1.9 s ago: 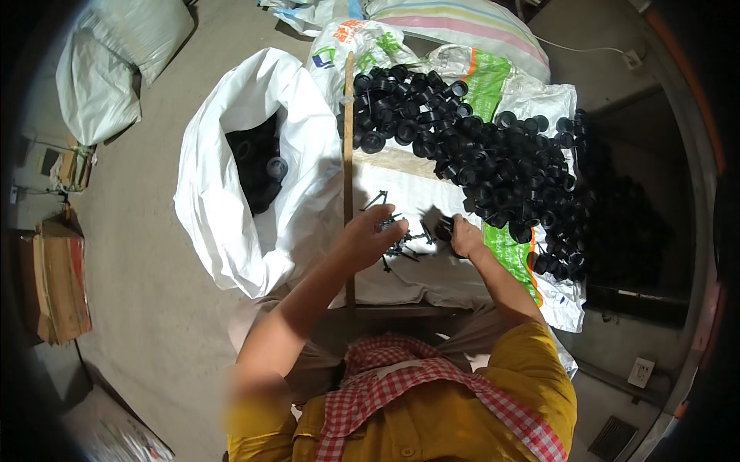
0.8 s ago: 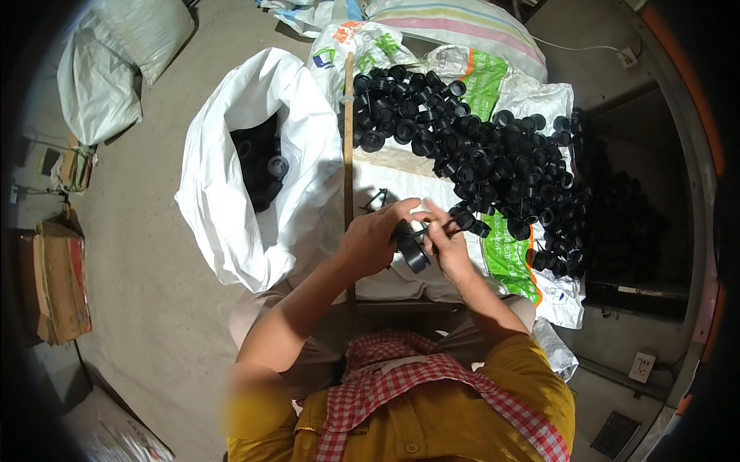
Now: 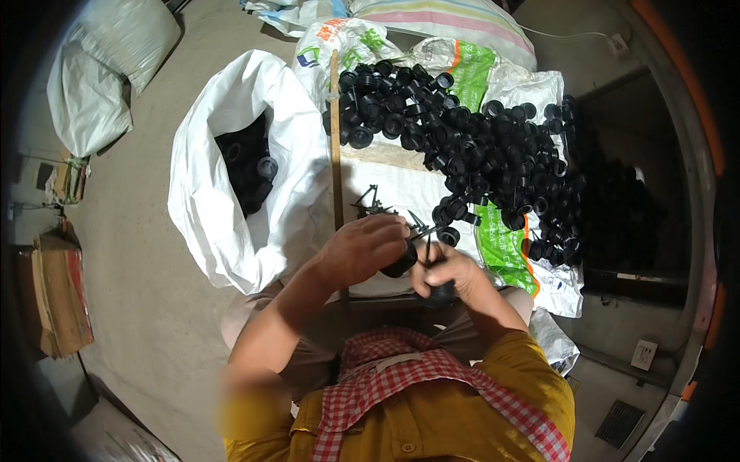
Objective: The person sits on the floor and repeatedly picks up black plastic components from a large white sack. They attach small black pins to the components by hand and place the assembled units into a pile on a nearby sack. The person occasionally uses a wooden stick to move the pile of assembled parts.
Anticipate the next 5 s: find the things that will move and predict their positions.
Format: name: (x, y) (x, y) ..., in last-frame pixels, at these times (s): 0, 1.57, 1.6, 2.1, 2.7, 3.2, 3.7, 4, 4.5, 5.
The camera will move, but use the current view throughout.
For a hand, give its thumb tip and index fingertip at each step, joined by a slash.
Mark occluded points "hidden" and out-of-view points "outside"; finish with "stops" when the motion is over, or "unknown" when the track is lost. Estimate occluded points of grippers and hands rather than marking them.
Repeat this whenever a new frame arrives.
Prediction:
black plastic cap cluster: hidden (456, 249) (456, 249) (408, 203) (371, 205) (392, 250) (414, 251) (426, 241) (387, 227) hidden
left hand: (385, 239)/(398, 237) (355, 212)/(351, 173) (354, 212)/(350, 174) (399, 224)/(377, 188) (375, 204)/(371, 191) (389, 255)/(383, 240) (381, 235)/(399, 228) (353, 180)/(359, 169) (378, 235)/(390, 211) (299, 190)/(283, 137)
right hand: (432, 282)/(424, 280) (454, 250)/(462, 245) (452, 256)/(462, 249) (417, 198)/(420, 215) (445, 201)/(445, 197) (412, 256)/(411, 246) (410, 252)/(414, 249) (433, 207)/(418, 209) (384, 188)/(384, 178) (463, 224)/(463, 236)

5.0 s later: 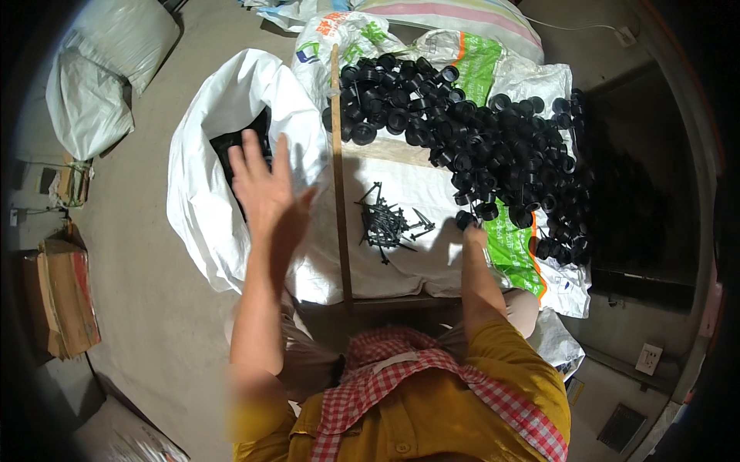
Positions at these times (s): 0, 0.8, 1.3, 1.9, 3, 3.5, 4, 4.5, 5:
black plastic cap cluster: hidden (469, 200) (467, 227) (381, 222) (399, 224) (280, 171) hidden hidden hidden
left hand: (300, 190)/(281, 137) (361, 206)/(357, 182) (381, 219)/(375, 195) (375, 212)/(391, 206) (374, 202)/(383, 192) (289, 180)/(291, 164) (351, 209)/(342, 168) (358, 218)/(354, 182) (366, 227)/(363, 193)
right hand: (471, 220)/(472, 232) (466, 209)/(463, 199) (463, 231)/(469, 229) (431, 210)/(433, 179) (438, 200)/(432, 205) (439, 189)/(442, 185) (463, 205)/(465, 206) (484, 201)/(485, 209) (461, 211)/(470, 213)

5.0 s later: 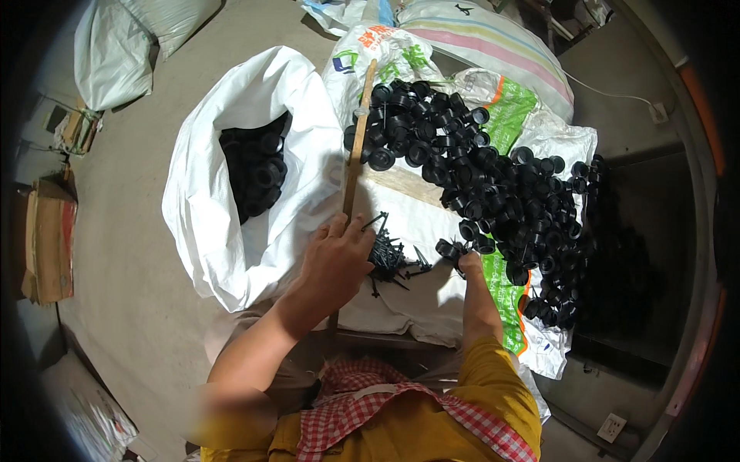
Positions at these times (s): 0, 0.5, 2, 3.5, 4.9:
black plastic cap cluster: (453, 251) (393, 254) (350, 221) hidden hidden
black plastic cap cluster: hidden (471, 243) (471, 243) (405, 310) hidden
left hand: (365, 266)/(369, 230) (385, 254)/(373, 231) (353, 243)/(362, 219) (332, 233)/(353, 213) (325, 226)/(319, 179)
right hand: (456, 252)/(465, 255) (409, 256)/(412, 241) (429, 224)/(429, 218) (441, 290)/(419, 299) (363, 270)/(369, 230)

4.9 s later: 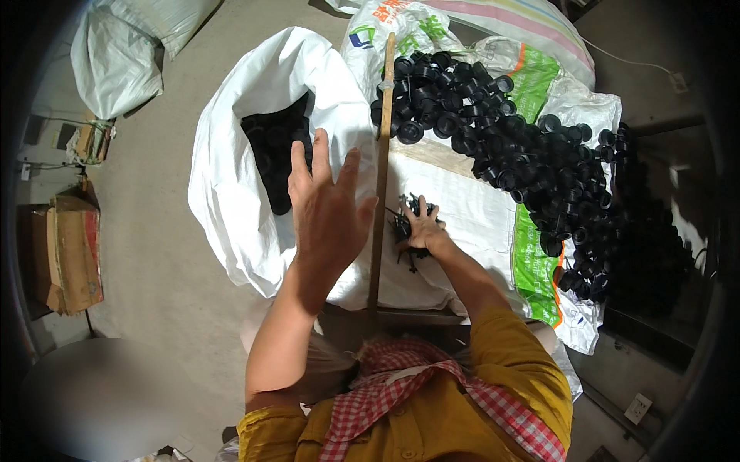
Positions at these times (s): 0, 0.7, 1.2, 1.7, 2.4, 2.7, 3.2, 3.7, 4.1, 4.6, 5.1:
large bunch of black pins: (413, 226) (407, 238) (452, 237) (604, 306) hidden hidden hidden hidden hidden hidden hidden
small bunch of black pins: hidden hidden (407, 240) (407, 240) (407, 240) (407, 240) (407, 240) (403, 231) (402, 234) (393, 250) (517, 323)
left hand: (362, 202)/(353, 154) (369, 202)/(367, 157) (362, 197)/(361, 152) (357, 170)/(353, 135) (349, 172)/(348, 141) (358, 191)/(354, 156) (377, 211)/(389, 169) (372, 214)/(369, 170) unknown
right hand: (398, 246)/(402, 205) (404, 248)/(405, 226) (433, 224)/(431, 219) (613, 276)/(615, 264) (531, 381)/(537, 390) (570, 395)/(569, 398) (427, 239)/(450, 223) (416, 247)/(421, 240) (401, 213)/(411, 199) (389, 256)/(387, 241) (520, 301)/(527, 288)

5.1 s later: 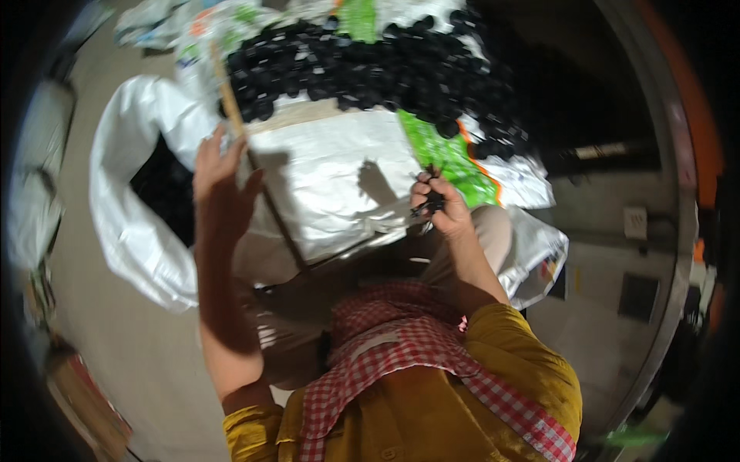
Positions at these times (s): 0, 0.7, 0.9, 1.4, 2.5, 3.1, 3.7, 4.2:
wooden stick: (252, 162) (252, 162) (252, 162) (252, 162) (252, 162) (252, 162) (307, 166) (334, 57)
left hand: (252, 174)/(243, 138) (276, 213)/(281, 178) (278, 210)/(285, 175) (268, 221)/(269, 181) (270, 230)/(267, 187) (276, 222)/(266, 190) (352, 225)/(340, 202) (335, 207)/(320, 176)
right hand: (433, 185)/(433, 170) (552, 268)/(558, 271) (570, 227)/(576, 226) (382, 239)/(390, 226) (371, 261)/(372, 248) (535, 260)/(544, 254) (359, 192)/(359, 174) (340, 70)/(334, 49)

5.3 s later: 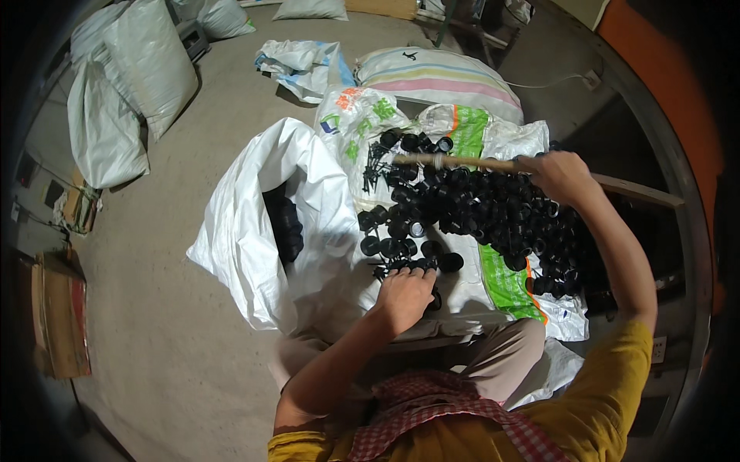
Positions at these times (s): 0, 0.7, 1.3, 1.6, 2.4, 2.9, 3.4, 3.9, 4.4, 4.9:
wooden stick: (534, 169) (490, 221) (541, 168) (509, 200) (626, 233) (589, 201) (625, 250) (626, 271) (574, 221) (582, 257)
pile of black plastic caps: (468, 208) (461, 209) (476, 215) (464, 220) (478, 219) (473, 219) (470, 219) (466, 220) (453, 226) (443, 233)
left hand: (430, 299)/(430, 275) (430, 303)/(429, 281) (426, 307)/(429, 282) (424, 308)/(425, 285) (420, 316)/(425, 294) (410, 314)/(412, 300) (418, 319)/(420, 302) (417, 319)/(421, 298) (418, 318)/(422, 297) (422, 318)/(427, 297)
right hand: (537, 181)/(527, 167) (493, 227)/(477, 210) (531, 169)/(532, 169) (498, 203)/(495, 194) (615, 227)/(613, 212) (582, 185)/(583, 190) (618, 256)/(612, 247) (623, 275)/(605, 264) (564, 217)/(563, 217) (575, 263)/(568, 254)

